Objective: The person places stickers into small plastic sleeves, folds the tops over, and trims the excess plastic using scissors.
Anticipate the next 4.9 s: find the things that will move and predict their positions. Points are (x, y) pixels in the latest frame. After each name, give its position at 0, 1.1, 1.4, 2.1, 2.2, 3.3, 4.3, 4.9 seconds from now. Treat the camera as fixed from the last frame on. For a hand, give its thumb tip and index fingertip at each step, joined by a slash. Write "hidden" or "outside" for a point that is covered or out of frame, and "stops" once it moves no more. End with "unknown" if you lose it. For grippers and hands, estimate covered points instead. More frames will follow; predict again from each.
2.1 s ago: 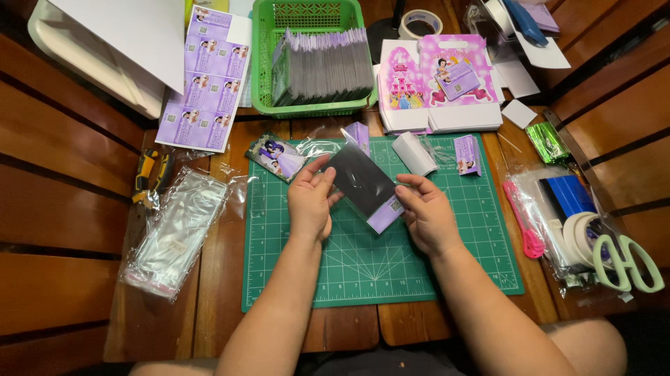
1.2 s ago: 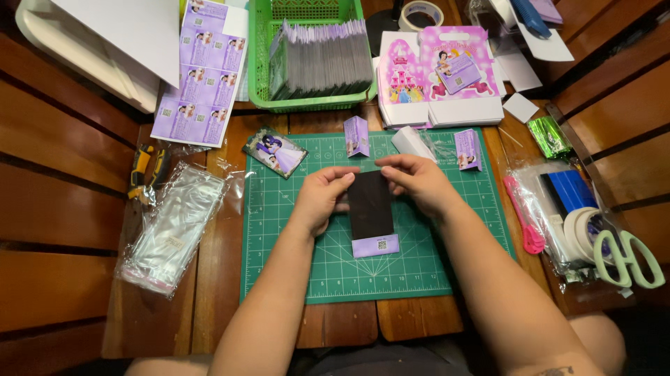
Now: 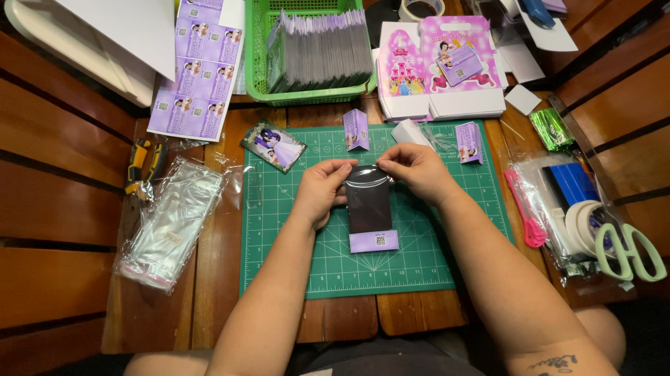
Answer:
left hand: (351, 164)/(357, 161) (351, 166)/(357, 161) (352, 166)/(358, 159) (345, 177)/(350, 174) (343, 177)/(350, 174) (363, 187)/(360, 174) (357, 196)/(357, 163) (368, 186)/(372, 182)
right hand: (379, 165)/(380, 159) (383, 165)/(383, 161) (388, 166)/(386, 162) (391, 182)/(385, 172) (390, 181)/(384, 173) (380, 189)/(378, 178) (389, 187)/(394, 150) (429, 189)/(440, 150)

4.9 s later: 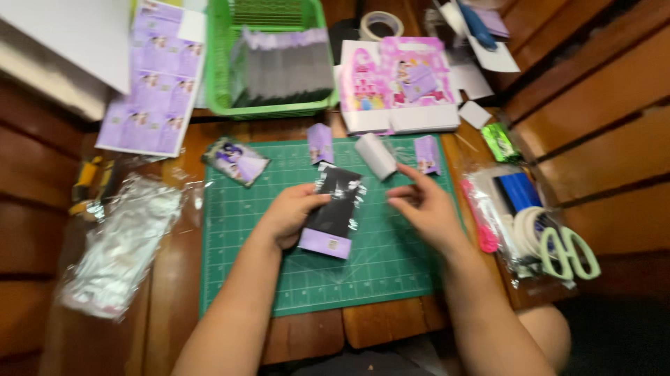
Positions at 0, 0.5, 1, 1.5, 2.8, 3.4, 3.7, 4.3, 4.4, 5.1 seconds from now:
sleeved photo card with black back and purple header: (333, 212) (327, 207) (322, 207) (325, 221) (326, 225) (328, 224) (329, 224) (360, 222) (385, 240) (326, 207)
scissors with pale green handles: (559, 238) (556, 233) (560, 228) (430, 209) (402, 199) (404, 200) (404, 201) (425, 233) stops
left hand: (332, 200)/(337, 195) (331, 193)/(331, 189) (321, 191)/(315, 190) (326, 208)/(330, 199) (336, 211)/(333, 202) (338, 211)/(336, 199) (338, 210)/(337, 199) (363, 235)/(373, 244) (384, 260)/(386, 270) (300, 195)/(298, 171)
right hand: (390, 201)/(400, 163) (557, 246)/(573, 227) (567, 250)/(578, 223) (426, 236)/(437, 192) (414, 219)/(408, 188) (416, 215)/(408, 189) (417, 215)/(408, 189) (420, 236)/(419, 200) (422, 205)/(410, 184) (342, 205)/(353, 166)

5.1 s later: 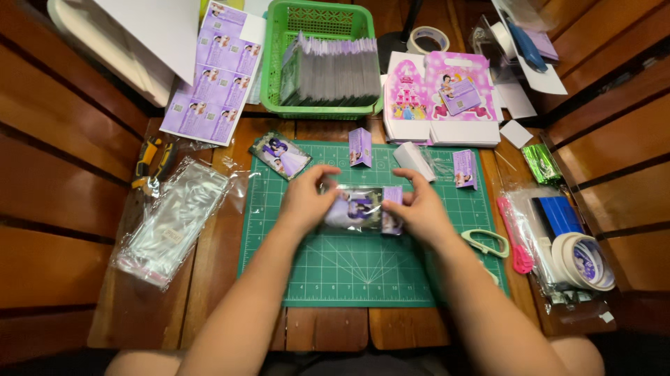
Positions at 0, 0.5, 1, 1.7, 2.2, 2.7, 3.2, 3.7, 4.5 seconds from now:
sleeved photo card with black back and purple header: (363, 209) (351, 208) (349, 208) (352, 210) (359, 208) (352, 208) (355, 210) stops
left hand: (339, 194)/(340, 171) (375, 218)/(377, 192) (377, 215)/(372, 187) (371, 216)/(365, 184) (370, 221)/(357, 182) (334, 206)/(328, 176) (367, 222)/(370, 196) (341, 211)/(337, 185) (353, 214)/(348, 188)
right hand: (380, 208)/(393, 172) (379, 213)/(378, 203) (381, 215)/(375, 204) (376, 216)/(369, 211) (377, 220)/(367, 211) (366, 225)/(364, 213) (368, 230)/(370, 217) (364, 222)/(370, 218) (361, 238)/(378, 209)

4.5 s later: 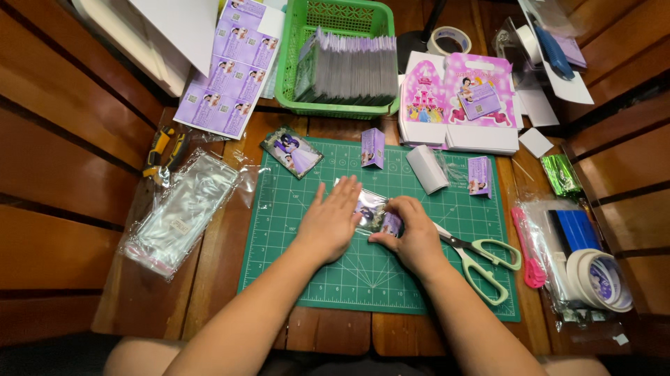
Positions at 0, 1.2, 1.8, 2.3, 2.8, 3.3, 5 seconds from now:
sleeved photo card with black back and purple header: (367, 211) (366, 210) (362, 210) (373, 198) (369, 190) (354, 183) hidden
left hand: (362, 214)/(359, 187) (377, 224)/(353, 181) (372, 235)/(342, 178) (371, 214)/(372, 183) (375, 163)/(376, 165) (352, 155)/(350, 165) (321, 181)/(317, 171)
right hand: (370, 238)/(388, 211) (372, 240)/(390, 207) (385, 234)/(396, 200) (383, 212)/(380, 176) (371, 187)/(383, 195) (375, 232)/(378, 218) unknown

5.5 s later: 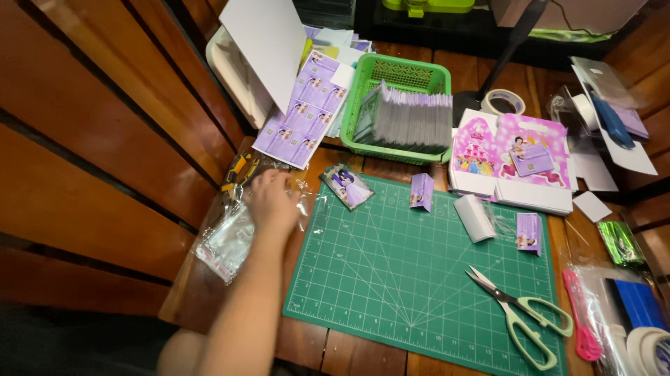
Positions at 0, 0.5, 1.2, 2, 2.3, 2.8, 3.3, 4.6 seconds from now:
scissors with pale green handles: (515, 309) (515, 309) (515, 309) (515, 309) (515, 309) (515, 309) (515, 309) (668, 324)
empty clear plastic sleeve: (296, 205) (295, 205) (438, 257) (439, 252) (438, 252) (420, 242) (402, 249) (408, 248)
left hand: (298, 196)/(292, 181) (312, 198)/(305, 198) (392, 254)/(395, 243) (405, 234)/(401, 218) (407, 234)/(400, 222) (355, 201)/(354, 210) (434, 271)/(437, 253) (453, 267)/(455, 246)

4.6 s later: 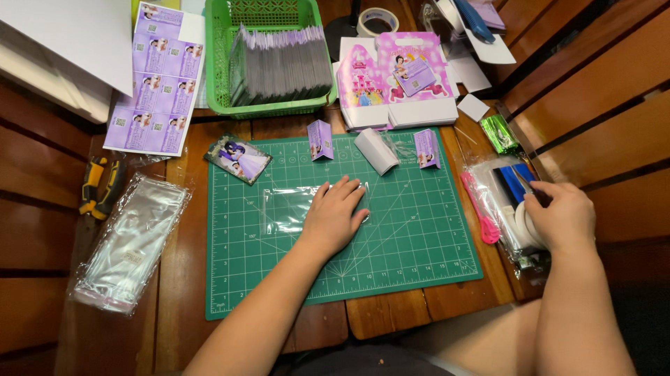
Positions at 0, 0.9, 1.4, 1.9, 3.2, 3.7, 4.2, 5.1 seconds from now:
scissors with pale green handles: (539, 198) (541, 205) (549, 213) stops
folded purple label: (320, 140) (320, 140) (320, 140) (320, 140) (320, 140) (319, 141) (314, 144) (325, 189)
left hand: (366, 210)/(363, 188) (364, 218)/(360, 190) (364, 216)/(360, 189) (364, 215)/(360, 190) (354, 210)/(350, 193) (353, 212)/(351, 194) (338, 194)/(337, 174) (327, 171)/(320, 165)
right hand: (529, 195)/(533, 183) (508, 205)/(517, 184) (476, 216)/(482, 196) (459, 227)/(460, 204) (374, 211)/(371, 200) (326, 169)/(310, 119) (327, 166)/(305, 118) (325, 166)/(325, 164)

